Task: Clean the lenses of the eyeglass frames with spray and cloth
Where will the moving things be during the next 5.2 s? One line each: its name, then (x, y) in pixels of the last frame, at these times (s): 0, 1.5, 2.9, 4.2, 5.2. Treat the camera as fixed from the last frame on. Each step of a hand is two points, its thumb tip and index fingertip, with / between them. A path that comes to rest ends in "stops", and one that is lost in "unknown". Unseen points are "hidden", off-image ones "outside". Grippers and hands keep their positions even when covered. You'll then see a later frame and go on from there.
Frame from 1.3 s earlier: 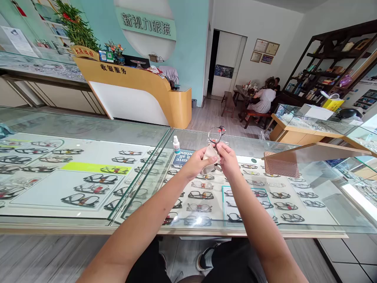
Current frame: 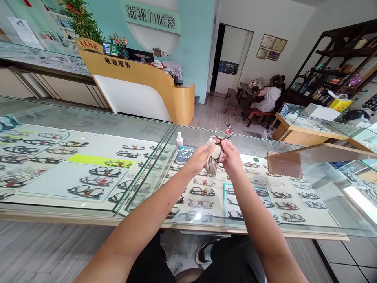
dark eyeglasses with red tag: (220, 141) (218, 141) (223, 140) (233, 137) (225, 146)
beige cleaning cloth: (212, 159) (211, 150) (218, 157) (214, 165) (213, 186)
left hand: (216, 145)/(221, 145) (220, 149)/(218, 144) (218, 148)/(211, 146) (223, 159)/(219, 164) (216, 152)/(209, 133)
right hand: (222, 141)/(217, 143) (219, 143)/(217, 146) (224, 141)/(221, 143) (237, 137)/(232, 138) (232, 143)/(227, 150)

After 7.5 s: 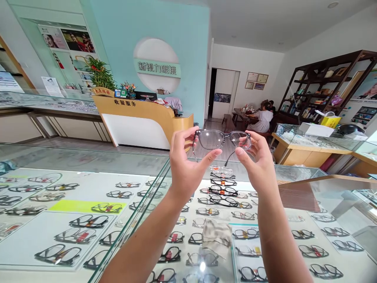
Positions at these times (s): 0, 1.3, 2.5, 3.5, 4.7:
right hand: (235, 150)/(245, 133) (238, 148)/(252, 134) (239, 149)/(253, 135) (240, 149)/(256, 133) (238, 149)/(251, 134)

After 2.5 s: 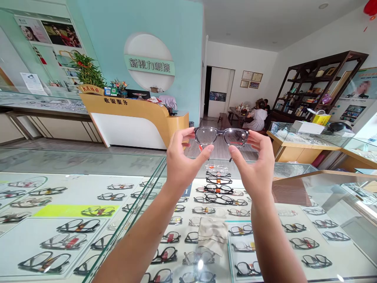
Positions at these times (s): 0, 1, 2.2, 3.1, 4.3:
left hand: (212, 146)/(196, 131) (213, 146)/(197, 134) (212, 147)/(192, 132) (211, 146)/(197, 134) (212, 145)/(188, 126)
right hand: (232, 148)/(246, 133) (233, 147)/(249, 131) (232, 148)/(244, 133) (230, 148)/(248, 132) (243, 143)/(246, 131)

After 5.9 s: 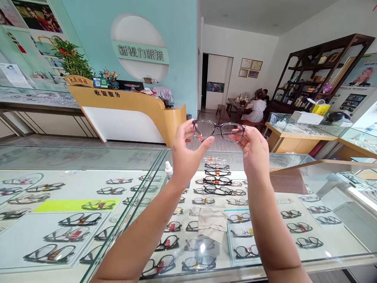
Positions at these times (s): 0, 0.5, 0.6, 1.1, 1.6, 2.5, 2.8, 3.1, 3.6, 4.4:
dark eyeglasses with red tag: (218, 130) (218, 133) (218, 136) (217, 148) (216, 145) (215, 139) (224, 168) (222, 196) (222, 198) (217, 200)
round black eyeglasses: (217, 190) (217, 190) (217, 190) (217, 190) (217, 190) (217, 190) (217, 190) (217, 190) (217, 190) (222, 182)
left hand: (213, 139)/(195, 121) (212, 140)/(197, 121) (211, 143)/(198, 120) (217, 154)/(209, 126) (215, 150)/(206, 123) (214, 140)/(211, 142) (220, 168)/(218, 171) (220, 197)/(220, 200) (218, 197)/(219, 202) (218, 188)/(219, 190)
right hand: (247, 128)/(241, 131) (245, 131)/(239, 130) (240, 133)/(235, 132) (221, 148)/(219, 151) (219, 147)/(218, 151) (217, 143)/(214, 150) (253, 127)/(263, 158) (253, 126)/(259, 157) (260, 126)/(261, 155) (265, 126)/(263, 158)

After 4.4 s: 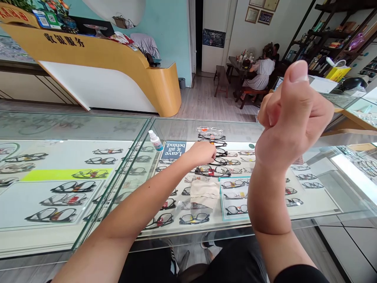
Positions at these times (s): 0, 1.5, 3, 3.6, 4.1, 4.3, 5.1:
round black eyeglasses: (214, 155) hidden (185, 60) (191, 66) (197, 71) (195, 67) (207, 105)
left hand: (210, 160)/(211, 162) (199, 100)/(196, 108) (193, 99)/(192, 105) (201, 102)/(199, 109) (167, 82)/(172, 90) (145, 98)/(143, 97) (163, 146)/(160, 142)

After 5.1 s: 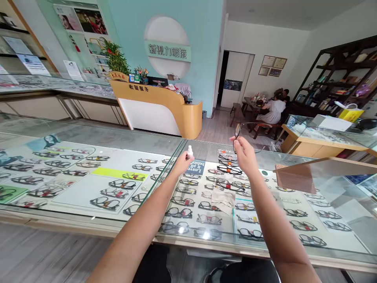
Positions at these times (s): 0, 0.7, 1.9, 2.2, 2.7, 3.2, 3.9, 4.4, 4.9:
round black eyeglasses: (240, 133) (229, 155) (230, 155) (232, 154) (235, 155) (237, 153) (242, 153) (240, 153) (239, 154)
beige cleaning cloth: (222, 201) (222, 201) (222, 201) (222, 201) (222, 201) (222, 201) (222, 201) (222, 204) (211, 154)
small white spray bottle: (190, 155) (211, 159) (220, 164) (207, 153) (193, 154) (191, 153) (194, 154) stops
left hand: (195, 158)/(193, 156) (202, 141)/(208, 161) (224, 160)/(218, 173) (210, 151)/(209, 156) (196, 156)/(194, 154) (196, 157)/(191, 152) (231, 201)/(229, 195) (228, 201)/(224, 200) (204, 148)/(209, 148)
right hand: (236, 141)/(229, 142) (228, 159)/(220, 161) (230, 156)/(222, 160) (234, 156)/(226, 158) (236, 155)/(229, 157) (238, 153)/(230, 157) (243, 151)/(234, 155) (241, 152)/(233, 156) (239, 152)/(232, 157)

